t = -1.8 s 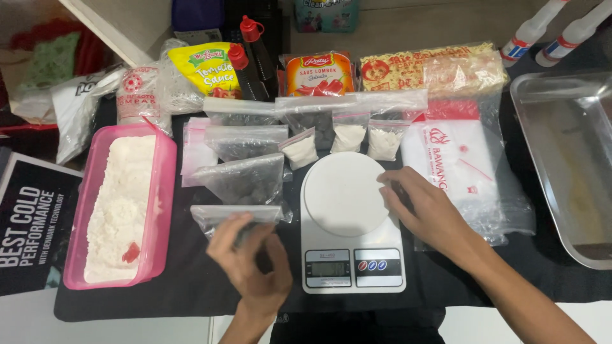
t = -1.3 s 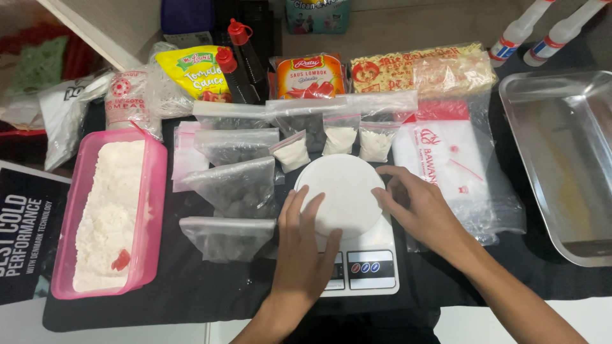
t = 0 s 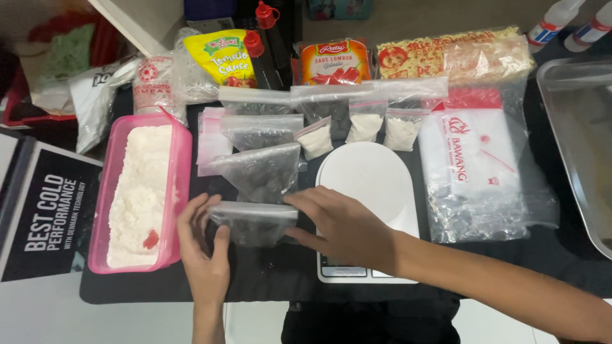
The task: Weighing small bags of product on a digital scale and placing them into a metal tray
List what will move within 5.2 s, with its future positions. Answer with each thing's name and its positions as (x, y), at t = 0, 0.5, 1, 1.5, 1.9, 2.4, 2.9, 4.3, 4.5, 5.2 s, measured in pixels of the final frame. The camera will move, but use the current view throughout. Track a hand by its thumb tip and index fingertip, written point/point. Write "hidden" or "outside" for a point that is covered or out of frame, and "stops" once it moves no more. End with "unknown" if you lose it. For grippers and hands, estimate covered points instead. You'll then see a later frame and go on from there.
clear zip bag of dark balls: (253, 224) (260, 228) (429, 183) outside outside outside (600, 85) stops
clear zip bag of dark balls: (260, 172) (260, 172) (260, 172) (260, 172) (260, 172) (260, 172) (260, 172) (262, 186) (264, 175) outside
left hand: (222, 224)/(203, 197) (217, 216)/(225, 217) (381, 164)/(380, 162) outside outside (571, 67)/(585, 59) (563, 70)/(579, 60) (223, 174)/(227, 172) (229, 167)/(230, 169) outside
right hand: (286, 235)/(285, 201) (289, 210)/(287, 216) (505, 147)/(499, 143) outside outside outside outside (279, 174)/(279, 166) (290, 156)/(289, 154) outside

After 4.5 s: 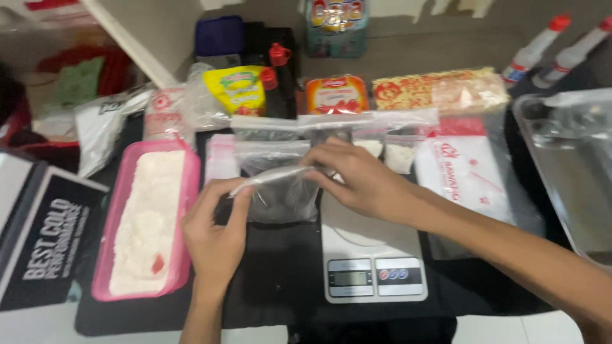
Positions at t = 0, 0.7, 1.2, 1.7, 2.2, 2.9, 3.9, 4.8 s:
clear zip bag of dark balls: (279, 194) (611, 128) outside outside stops
clear zip bag of dark balls: (273, 156) (273, 156) (273, 156) (273, 156) (273, 156) (263, 169) (265, 167) outside
left hand: (249, 186)/(250, 187) (593, 112)/(590, 115) (609, 119)/(608, 122) (591, 130)/(602, 89) (349, 133)/(361, 121) (245, 149)/(238, 137) (218, 145)/(211, 146) outside
right hand: (305, 175)/(304, 173) outside outside outside (423, 117)/(416, 95) (279, 152)/(282, 145) (285, 135)/(280, 137) outside

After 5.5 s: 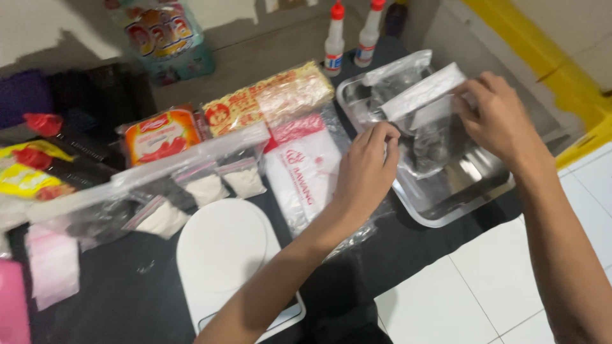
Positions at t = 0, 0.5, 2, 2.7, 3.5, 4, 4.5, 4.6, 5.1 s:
small bag of white powder: (160, 218) (160, 218) (42, 328) (41, 338) outside stops
small bag of white powder: (205, 187) (205, 187) outside outside outside outside outside outside hidden
small bag of white powder: (243, 180) (243, 180) (243, 180) (243, 180) (240, 182) (238, 183) (103, 254) (79, 285) (52, 317)
left hand: (392, 144)/(395, 141) (182, 202)/(188, 194) outside outside outside outside (32, 323)/outside (16, 324)/outside outside
right hand: (456, 103)/(456, 96) (321, 122)/(314, 113) outside outside (114, 218)/(96, 218) (228, 175)/(240, 170) (97, 240)/(72, 250) (48, 281)/(32, 287) outside

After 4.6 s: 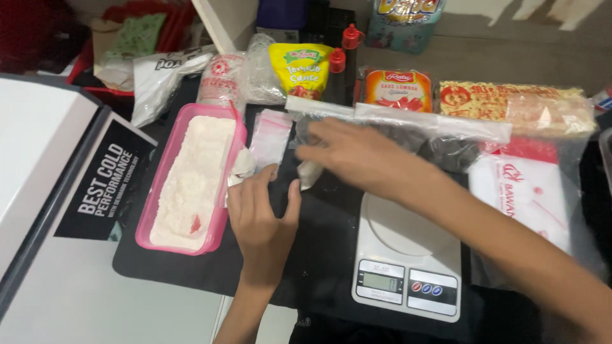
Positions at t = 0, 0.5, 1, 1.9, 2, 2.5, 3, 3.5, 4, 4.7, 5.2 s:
clear zip bag of dark balls: (318, 115) (318, 115) (318, 115) (318, 125) (319, 126) (512, 133) outside outside outside outside outside
small bag of white powder: (309, 173) (259, 183) (260, 176) (250, 177) stops
left hand: (294, 176)/(276, 167) (237, 182)/(237, 188) (262, 160)/(258, 147) (295, 114)/(281, 94) (292, 114)/(276, 94) (420, 88)/(392, 68) outside outside outside (460, 116)/(471, 103) (443, 133)/(447, 118)
right hand: (317, 159)/(305, 157) (247, 173)/(242, 170) (330, 115)/(332, 104) (350, 131)/(344, 120) (346, 129)/(342, 122) (520, 130)/(496, 126) outside outside outside (500, 131)/(500, 117) (477, 142)/(474, 124)

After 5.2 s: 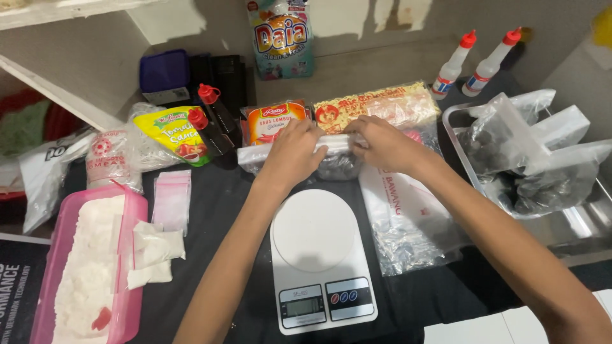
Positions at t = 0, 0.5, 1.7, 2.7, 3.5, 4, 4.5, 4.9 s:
clear zip bag of dark balls: (337, 159) (367, 152) (595, 218) outside stops
clear zip bag of dark balls: (253, 160) (253, 160) (253, 160) (253, 160) (272, 163) (305, 157) (498, 175) (545, 207)
left hand: (321, 150)/(322, 136) (351, 137)/(344, 134) (580, 201)/(573, 202) (344, 155)/(354, 141) (241, 156)/(228, 143) (271, 139)/(273, 140) (482, 124)/(480, 129) (544, 153)/(541, 164)
right hand: (351, 150)/(346, 135) (385, 139)/(384, 135) outside/(603, 187) (388, 158)/(373, 143) (287, 156)/(284, 131) (328, 153)/(328, 150) (534, 185)/(543, 194) (578, 225)/(585, 228)

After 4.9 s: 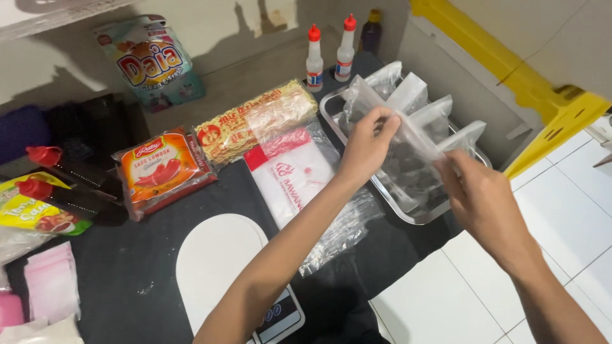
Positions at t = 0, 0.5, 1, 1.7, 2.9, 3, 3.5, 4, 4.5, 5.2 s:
white digital kitchen scale: (235, 285) (235, 285) (235, 285) (235, 285) (236, 271) (232, 262) (226, 244) stops
clear zip bag of dark balls: (413, 164) (409, 174) (401, 170) (409, 172) stops
left hand: (396, 119)/(398, 128) (395, 140)/(376, 145) (340, 190)/(332, 201) (192, 283)/(173, 274) (207, 289)/(174, 272) (201, 282)/(170, 263) (193, 253)/(167, 238) (206, 254)/(171, 241) (223, 230)/(204, 206) (341, 96)/(345, 79)
right hand: (436, 173)/(442, 174) (431, 184)/(439, 162) (424, 170)/(429, 161) (432, 187)/(438, 176) (250, 243)/(241, 209) (248, 233)/(238, 200) (239, 213)/(240, 187) (234, 217)/(237, 188) (369, 231)/(375, 236) (468, 197)/(464, 201)

